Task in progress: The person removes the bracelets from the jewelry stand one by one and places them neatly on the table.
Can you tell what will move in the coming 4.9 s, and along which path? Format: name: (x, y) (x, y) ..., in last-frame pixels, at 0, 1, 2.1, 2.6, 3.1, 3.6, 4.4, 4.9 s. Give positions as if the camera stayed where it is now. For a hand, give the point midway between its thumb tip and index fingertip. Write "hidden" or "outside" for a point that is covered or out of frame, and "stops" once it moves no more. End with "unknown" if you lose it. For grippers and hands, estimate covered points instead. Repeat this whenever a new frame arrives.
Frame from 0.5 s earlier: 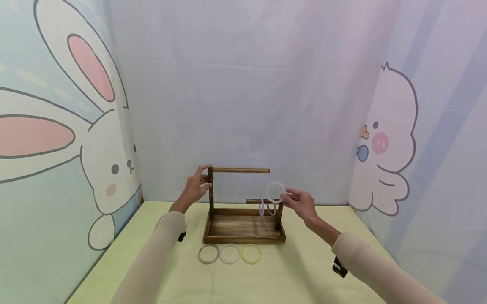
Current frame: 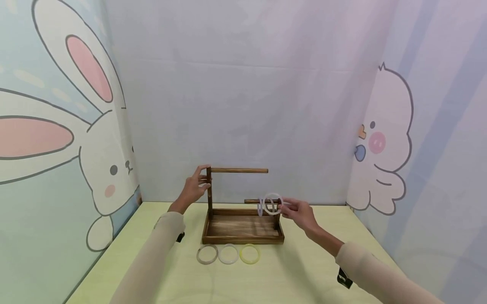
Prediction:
pale pinkish-white bracelet: (273, 204) (273, 236) (270, 250) stops
right hand: (283, 205) (283, 239) (279, 253) (281, 254) (281, 253) (281, 254) (281, 254) (280, 250)

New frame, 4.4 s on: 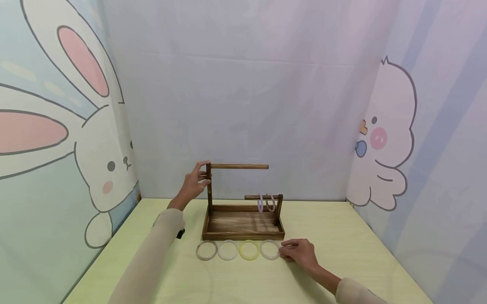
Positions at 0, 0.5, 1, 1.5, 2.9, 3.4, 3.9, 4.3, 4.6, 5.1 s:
lavender bracelet: (260, 203) (260, 203) (260, 203) (260, 203) (261, 203) (260, 203) (258, 203) (256, 203) (251, 204) (248, 204)
right hand: (281, 251) (280, 247) (275, 236) (271, 228) (261, 213) (262, 210) (263, 208) (260, 209) (257, 208) (254, 208)

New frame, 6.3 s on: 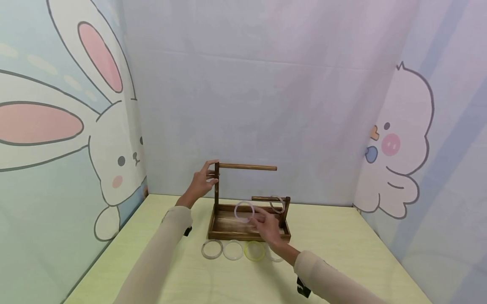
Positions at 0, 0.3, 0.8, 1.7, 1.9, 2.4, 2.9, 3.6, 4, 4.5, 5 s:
lavender bracelet: (244, 212) (240, 218) (235, 232) (223, 260) (223, 263) (224, 264) (223, 265) (222, 266) (222, 267) stops
right hand: (251, 215) (247, 222) (242, 235) (230, 260) (230, 262) stops

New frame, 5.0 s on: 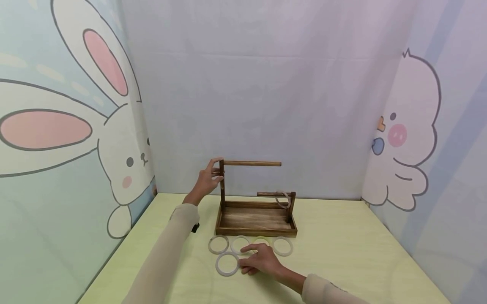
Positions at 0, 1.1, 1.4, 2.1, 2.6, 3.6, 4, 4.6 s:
right hand: (239, 261) (246, 251) (253, 244) (270, 231) (280, 224) (289, 212) (288, 210) (285, 208)

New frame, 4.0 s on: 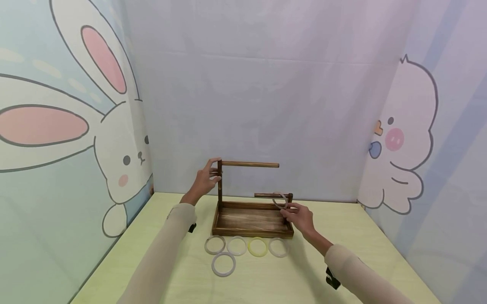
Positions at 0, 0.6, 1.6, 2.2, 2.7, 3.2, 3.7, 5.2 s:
gray-brown marbled bracelet: (280, 201) (278, 201) (272, 201) (264, 201) (259, 201) (255, 202) (251, 212) (249, 254)
right hand: (285, 211) (283, 210) (274, 210) (266, 209) (262, 209) (258, 209) (256, 217) (255, 255)

